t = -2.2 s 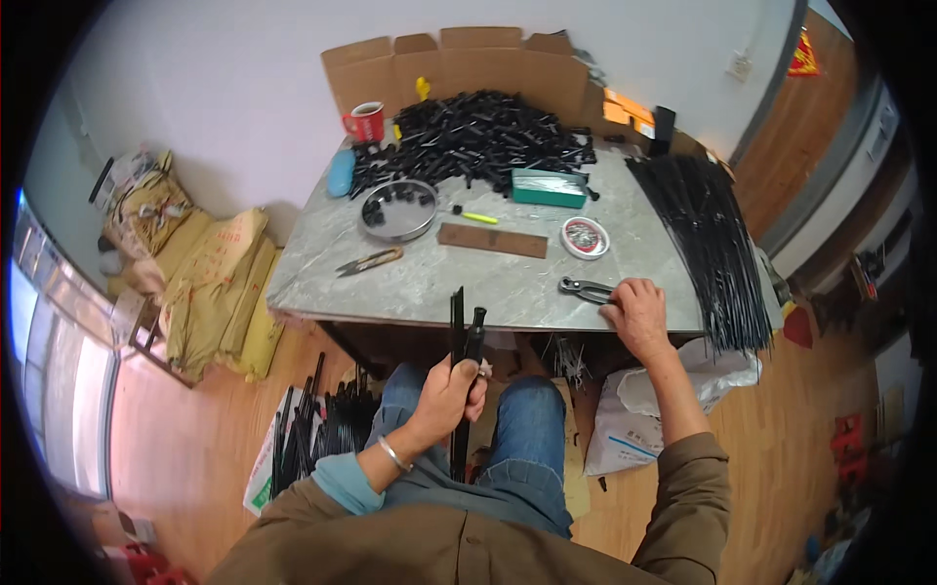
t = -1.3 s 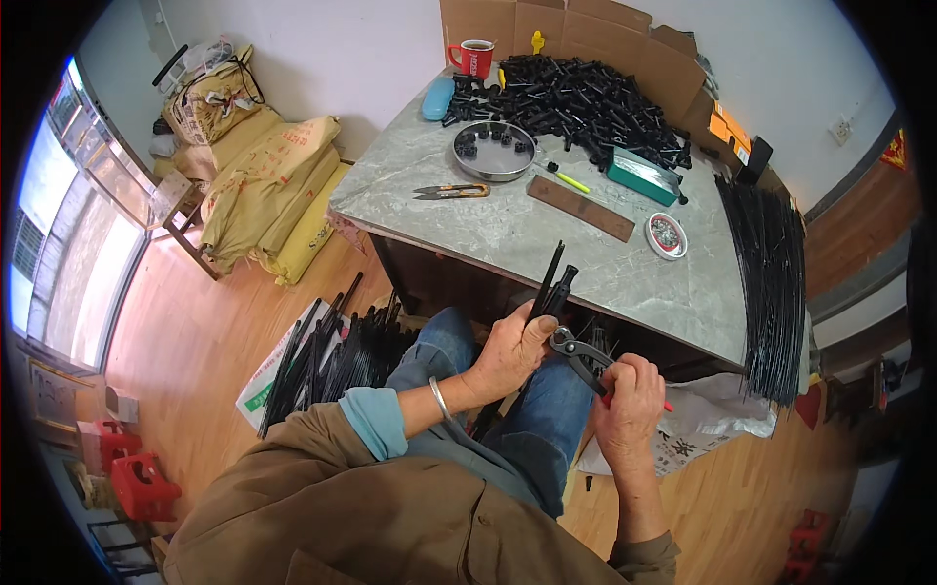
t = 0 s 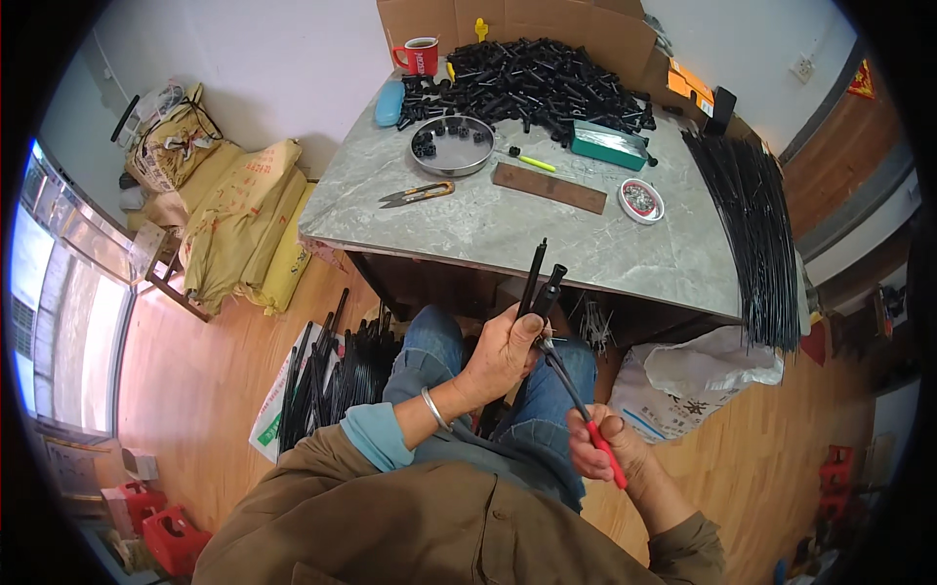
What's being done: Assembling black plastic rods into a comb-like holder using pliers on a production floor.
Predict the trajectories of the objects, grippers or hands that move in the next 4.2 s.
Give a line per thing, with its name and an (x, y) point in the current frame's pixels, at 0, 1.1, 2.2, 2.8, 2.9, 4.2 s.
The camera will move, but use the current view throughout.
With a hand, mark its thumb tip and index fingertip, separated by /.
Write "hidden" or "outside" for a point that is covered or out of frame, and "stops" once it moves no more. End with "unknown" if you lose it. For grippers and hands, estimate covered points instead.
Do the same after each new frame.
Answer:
red-handled pliers: (581, 408) (576, 405) (606, 365) (578, 395) (576, 399) (603, 394)
left hand: (535, 318)/(544, 331) (534, 312)/(546, 342) (556, 308)/(548, 325) (554, 311)/(541, 328) (550, 311)/(537, 328) (558, 325)/(556, 340)
right hand: (586, 423)/(576, 434) (569, 424)/(567, 445) (624, 390)/(634, 367) (578, 419)/(587, 405) (573, 428)/(576, 413) (612, 426)/(610, 417)

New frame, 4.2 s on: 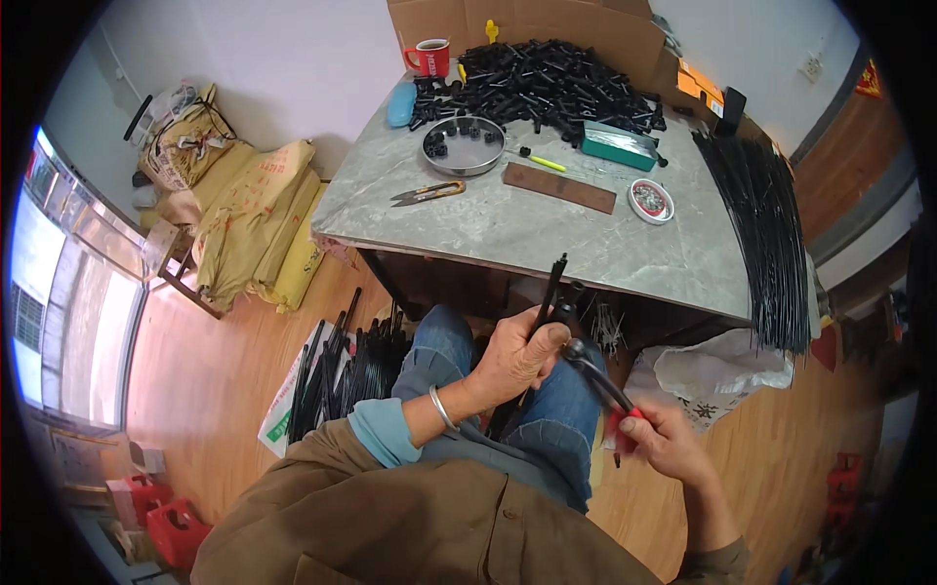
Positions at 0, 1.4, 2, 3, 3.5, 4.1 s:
red-handled pliers: (611, 393) (585, 397) (582, 388) (644, 185) (629, 248) (597, 287)
bundle of black rods with plastic holder: (533, 348) (531, 336) (533, 332) (519, 298) (520, 310) (517, 324)
left hand: (563, 323)/(563, 339) (551, 300)/(564, 335) (552, 290)/(564, 333) (531, 261)/(551, 290) (534, 277)/(554, 295) (534, 298)/(549, 313)
right hand: (619, 426)/(617, 417) (583, 421)/(560, 414) (573, 412)/(561, 429) (649, 198)/(657, 194) (611, 253)/(612, 275) (563, 291)/(559, 302)

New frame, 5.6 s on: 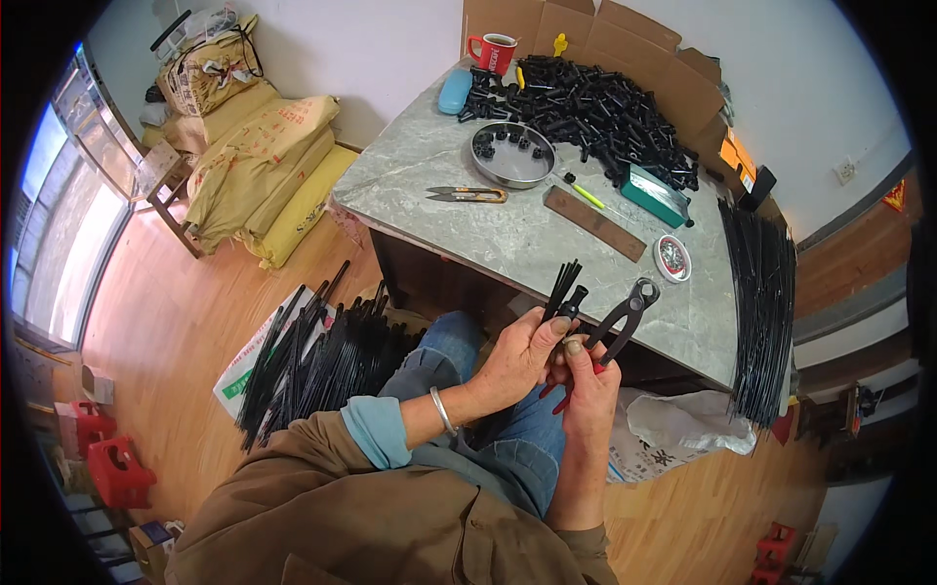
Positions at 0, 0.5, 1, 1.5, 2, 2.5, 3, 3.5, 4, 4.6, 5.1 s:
red-handled pliers: (612, 338) (613, 341) (615, 342) (618, 345) (620, 344) (614, 340) (603, 417) (590, 434) (586, 435) (594, 428) (601, 417)
bundle of black rods with plastic holder: (539, 344) (542, 346) (545, 348) (546, 352) (552, 350) (548, 354) (527, 346) (550, 360) (550, 361) (541, 355) (549, 356)
right hand: (577, 341)/(568, 343) (576, 342)/(568, 345) (581, 345)/(572, 351) (585, 346)/(572, 350) (585, 344)/(575, 349) (573, 356)/(577, 352) (593, 430)/(583, 430) (574, 454)/(565, 452) (577, 451)/(558, 449) (583, 443)/(580, 434) (588, 432)/(593, 421)

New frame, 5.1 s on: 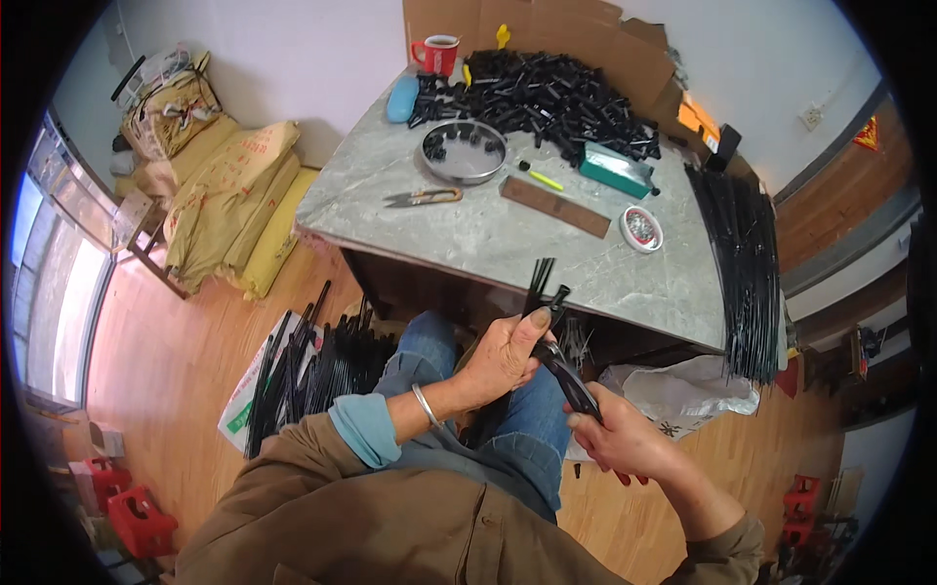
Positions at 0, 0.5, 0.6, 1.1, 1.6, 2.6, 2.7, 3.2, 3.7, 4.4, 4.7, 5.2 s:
red-handled pliers: (583, 401) (578, 266) (586, 273) stops
bundle of black rods with plastic holder: (520, 348) (438, 254) (411, 254) (605, 399) (505, 362) (507, 369) (504, 373) (496, 350) (487, 331) (489, 345) stops
small black plastic cap: hidden hidden hidden hidden hidden hidden hidden hidden (510, 231) (511, 279) stops
left hand: (542, 313)/(545, 347) (444, 202)/(450, 234) (333, 155)/(362, 181) (541, 372)/(552, 383) (528, 326)/(543, 320) (534, 329)/(518, 340) (548, 330)/(532, 338) (461, 167)/(456, 158) (507, 217)/(514, 228) (507, 267)/(516, 275) stops
right hand: (572, 418)/(577, 406) (573, 280)/(599, 267) (564, 318)/(574, 314) (626, 387)/(618, 390) (496, 355)/(510, 346) (522, 351)/(531, 355) (525, 346)/(529, 347) (514, 331)/(519, 327) (508, 302)/(503, 303) (508, 308)/(500, 312) (506, 306)/(501, 313) (499, 308)/(495, 315)

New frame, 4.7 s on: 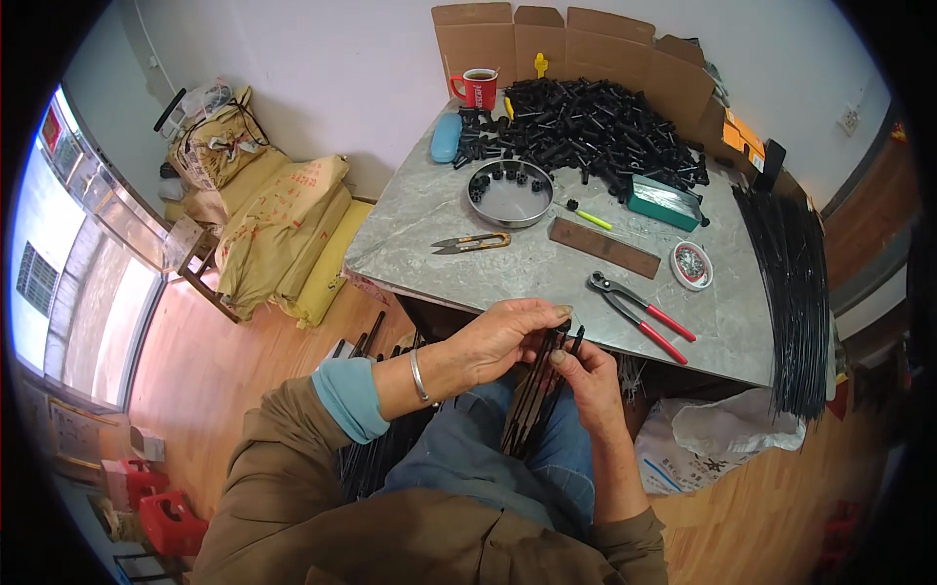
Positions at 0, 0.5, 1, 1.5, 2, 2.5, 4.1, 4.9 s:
bundle of black rods with plastic holder: (537, 392) (538, 392) (540, 391) (543, 391) (546, 394) (556, 408) (539, 423) (529, 417)
small black plastic cap: (564, 325) (557, 322) (560, 324) (564, 329) (569, 328) (576, 357) (550, 363) (537, 349)
left hand: (558, 313)/(566, 318) (552, 313)/(566, 314) (552, 315)/(566, 317) (558, 316)/(568, 320) (566, 340)/(579, 324) (570, 370)/(588, 352) (564, 373)/(557, 360) (540, 358)/(550, 378)
right hand: (555, 351)/(551, 357) (548, 353)/(544, 359) (550, 353)/(545, 358) (553, 354)/(545, 354) (569, 353)/(559, 358) (564, 375)/(568, 384) (552, 386)/(557, 392) (565, 388)/(571, 382)

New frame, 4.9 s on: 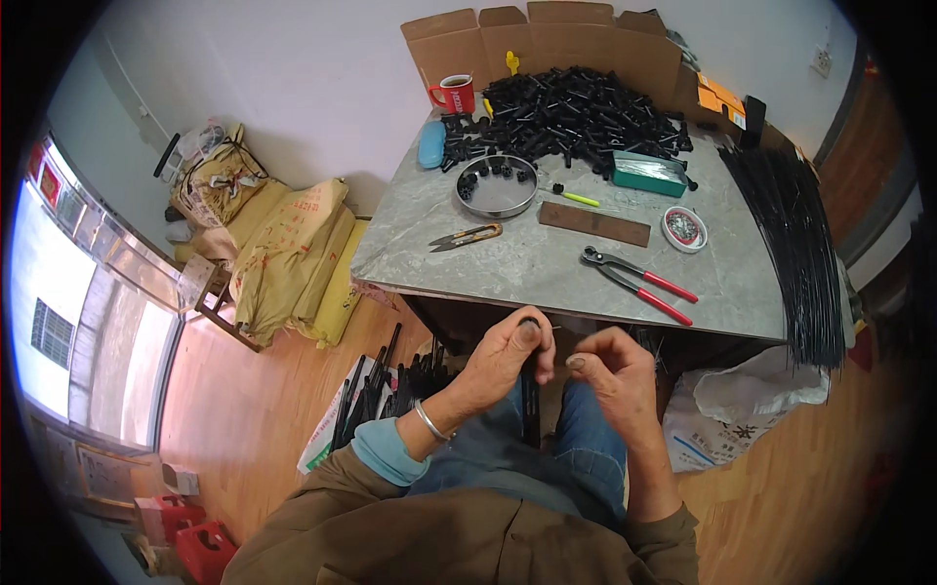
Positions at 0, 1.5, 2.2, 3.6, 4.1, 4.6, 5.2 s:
red-handled pliers: (634, 281) (630, 271) (628, 344) (596, 408) (605, 398) (619, 389) (597, 423)
left hand: (530, 328)/(548, 350) (535, 309)/(569, 333) (532, 305)/(566, 333) (544, 321)/(565, 351) (534, 333)/(557, 368) (547, 332)/(569, 362) (545, 336)/(565, 379)
right hand: (566, 360)/(572, 355) (645, 289)/(653, 278) (651, 355)/(662, 345) (599, 441)/(600, 431) (604, 435)/(608, 417) (626, 406)/(626, 378) (596, 437)/(579, 445)

